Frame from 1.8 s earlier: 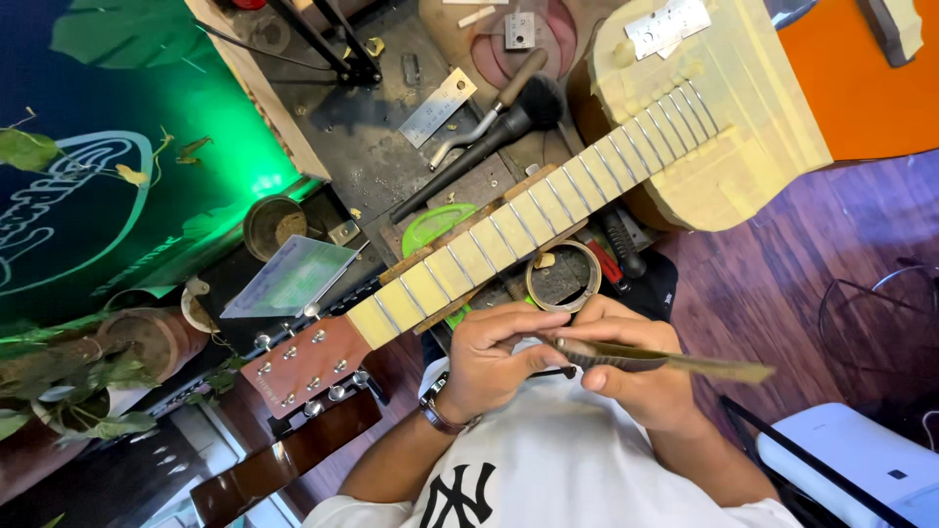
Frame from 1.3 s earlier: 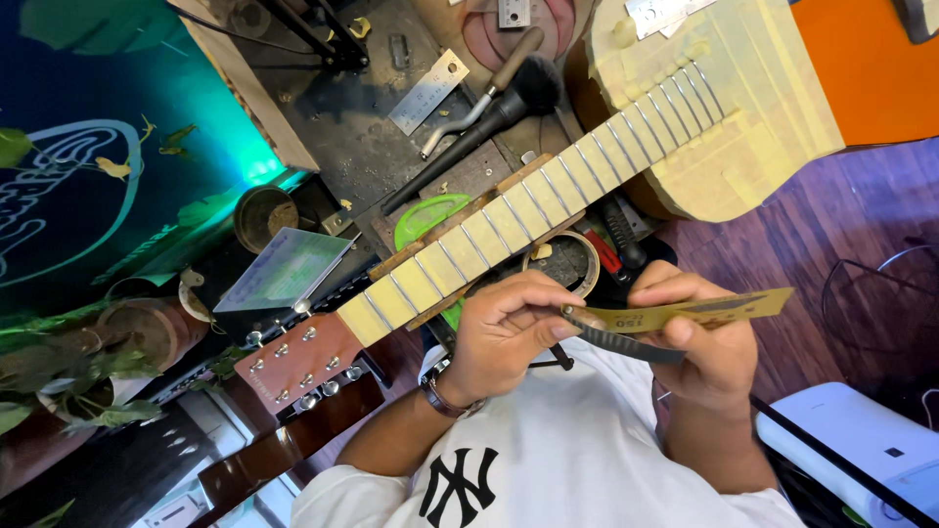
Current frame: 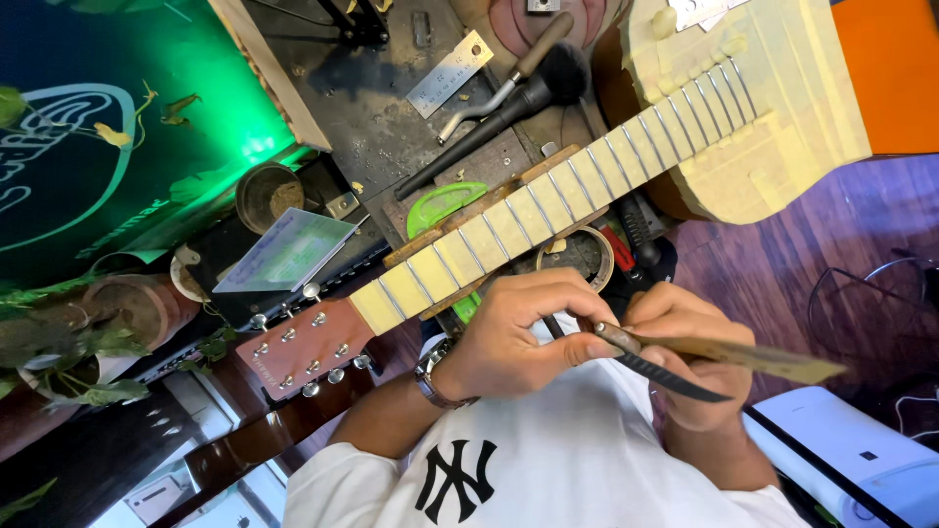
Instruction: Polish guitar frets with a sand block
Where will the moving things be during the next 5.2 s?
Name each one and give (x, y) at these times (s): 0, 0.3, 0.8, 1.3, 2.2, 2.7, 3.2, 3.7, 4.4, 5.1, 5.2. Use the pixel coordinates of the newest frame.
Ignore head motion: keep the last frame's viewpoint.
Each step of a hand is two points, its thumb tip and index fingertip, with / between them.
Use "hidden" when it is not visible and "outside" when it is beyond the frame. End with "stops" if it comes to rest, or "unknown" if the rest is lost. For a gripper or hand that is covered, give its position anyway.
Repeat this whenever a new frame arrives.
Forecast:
sanding block wrapped in a sandpaper strip: (682, 359) (680, 377) (632, 398) (610, 384) (635, 276) (637, 265) (623, 239) (612, 230) (623, 246) (629, 260) (618, 245)
left hand: (616, 345)/(616, 324) (599, 350)/(606, 328) (586, 337)/(592, 349) (579, 326)/(585, 334) (503, 254)/(454, 193) (507, 247)/(451, 197) (505, 238)/(450, 190) (504, 242)/(451, 197) stops
right hand: (630, 348)/(626, 341) (615, 376)/(626, 335) (600, 364)/(604, 338) (585, 339)/(581, 320) (574, 246)/(594, 235) (577, 223)/(593, 219) (567, 199)/(581, 201) (561, 194)/(572, 201) (570, 210)/(582, 210) (574, 217)/(585, 214) (572, 208)/(583, 205)

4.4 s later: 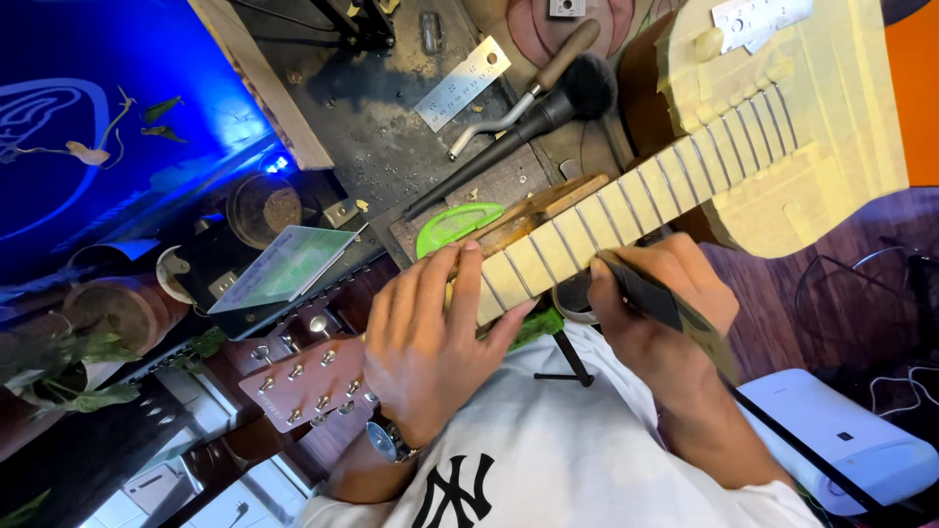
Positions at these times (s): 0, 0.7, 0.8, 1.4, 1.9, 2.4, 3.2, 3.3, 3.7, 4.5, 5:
sanding block wrapped in a sandpaper strip: (653, 298) (660, 312) (647, 296) (647, 298) (650, 304) (621, 252) (646, 307) (643, 300) (631, 271) (644, 300) (641, 294)
right hand: (596, 255)/(610, 255) (600, 262)/(612, 260) (598, 253)/(610, 251) (598, 253)/(608, 254) (598, 260)/(608, 259) (583, 221)/(593, 229) (595, 260)/(607, 258) (596, 253)/(611, 253) (588, 235)/(598, 238) (598, 253)/(609, 253) (602, 257)/(608, 261)

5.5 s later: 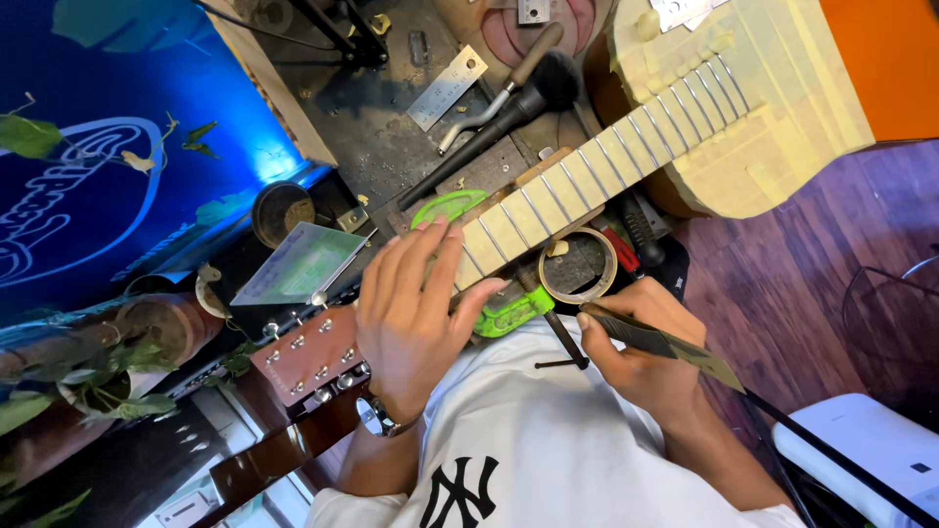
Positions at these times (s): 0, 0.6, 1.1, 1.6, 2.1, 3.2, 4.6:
sanding block wrapped in a sandpaper strip: (648, 339) (653, 393) (638, 375) (666, 364) (677, 373) (663, 354) (597, 292)
left hand: (509, 282)/(459, 239) (576, 407)/(564, 374) (552, 370)/(541, 337) (595, 368)/(590, 334) (611, 377)/(599, 341) (582, 359)/(573, 339) (499, 269)/(456, 217)
right hand: (591, 310)/(594, 321) (580, 403)/(578, 372) (721, 393)/(633, 339) (627, 366)/(611, 349) (639, 366)/(622, 359) (605, 372)/(610, 337) (549, 271)/(562, 258)

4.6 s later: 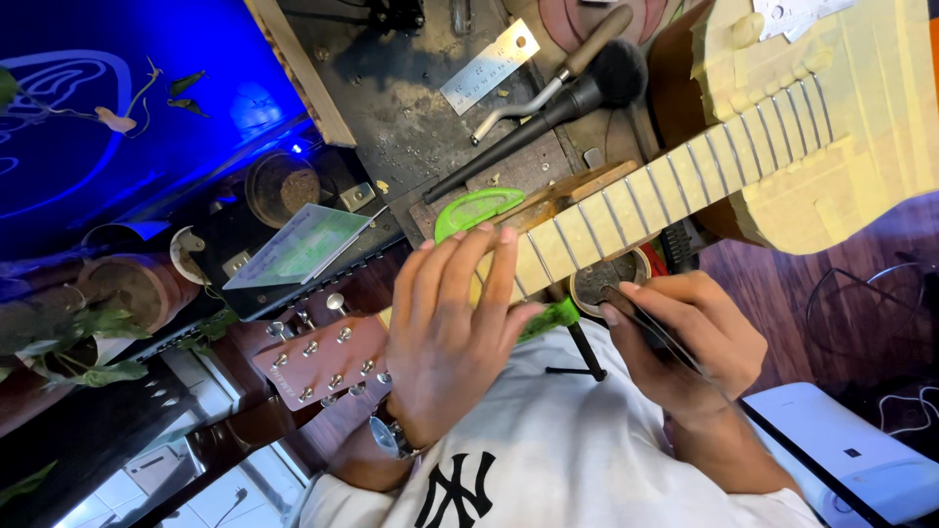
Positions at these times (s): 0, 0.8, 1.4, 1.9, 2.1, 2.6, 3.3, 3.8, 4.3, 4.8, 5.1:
sanding block wrapped in a sandpaper strip: (660, 336) (674, 319) (665, 312) (637, 257) (655, 311) (643, 273) (649, 295) (621, 230) (616, 230) (646, 295) (628, 242)
left hand: (555, 302)/(516, 244) (542, 269)/(492, 218) (540, 270)/(490, 216) (541, 282)/(494, 222) (541, 270)/(492, 221) (543, 283)/(494, 221) stops
right hand: (605, 304)/(623, 294) (606, 271)/(624, 265) (603, 264)/(624, 262) (590, 223)/(601, 242) (603, 263)/(618, 263) (590, 235)/(604, 242) (595, 248)/(607, 247) (581, 204)/(593, 221) (580, 204)/(590, 214) (596, 249)/(613, 245) (584, 213)/(593, 230)

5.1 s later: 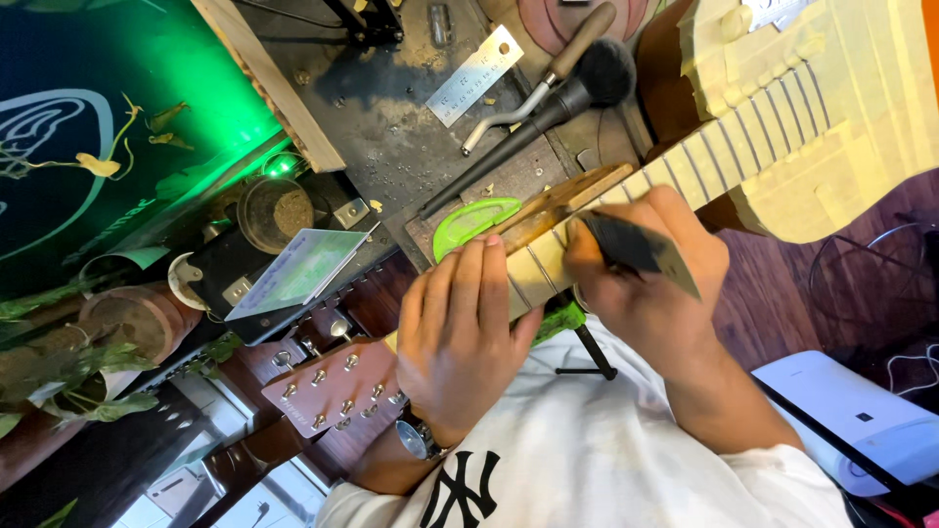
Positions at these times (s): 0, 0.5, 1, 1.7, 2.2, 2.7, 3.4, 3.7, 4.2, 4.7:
sanding block wrapped in a sandpaper strip: (631, 246) (602, 210) (642, 283) (618, 253) (654, 314) (651, 322) (699, 397) (695, 408) (689, 413) (672, 415)
left hand: (545, 292)/(493, 239) (540, 289)/(496, 240) (547, 292)/(495, 239) (544, 298)/(495, 239) (549, 292)/(494, 240) (553, 306)/(497, 243) (557, 295)/(499, 244) (548, 292)/(501, 247) (606, 445)/(599, 389) (582, 388)/(570, 341)
right hand: (584, 220)/(595, 236) (573, 201)/(585, 213) (589, 240)/(603, 237) (579, 221)/(592, 224) (602, 266)/(617, 261) (615, 289)/(623, 294) (627, 354)/(633, 350) (620, 372)/(625, 365) (605, 423)/(608, 390) (683, 467)/(616, 371)

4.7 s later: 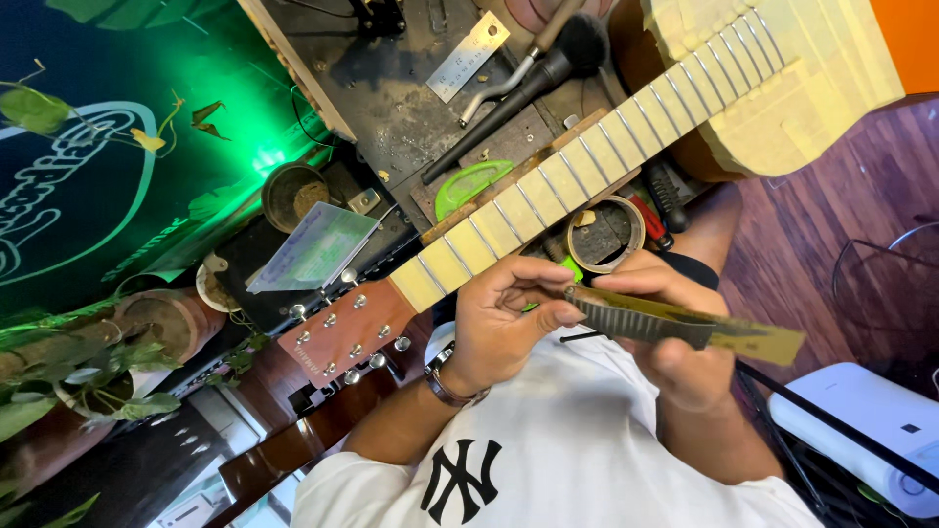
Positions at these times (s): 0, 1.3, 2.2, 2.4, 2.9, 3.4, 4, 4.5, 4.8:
sanding block wrapped in a sandpaper strip: (660, 323) (667, 346) (668, 349) (633, 374) (620, 371) (633, 265) (636, 250) (604, 223) (562, 177)
left hand: (576, 313)/(563, 273) (621, 340)/(618, 307) (610, 339)/(600, 299) (584, 308)/(588, 325) (571, 303)/(568, 327) (522, 268)/(471, 203) (525, 258)/(465, 189) (519, 247)/(465, 182) (524, 258)/(467, 190)
right hand: (668, 353)/(605, 289) (644, 347)/(632, 323) (616, 332)/(621, 304) (602, 343)/(602, 317) (586, 324)/(573, 305) (574, 240)/(587, 230) (574, 219)/(590, 208) (557, 188)/(570, 187) (532, 160)/(544, 156)

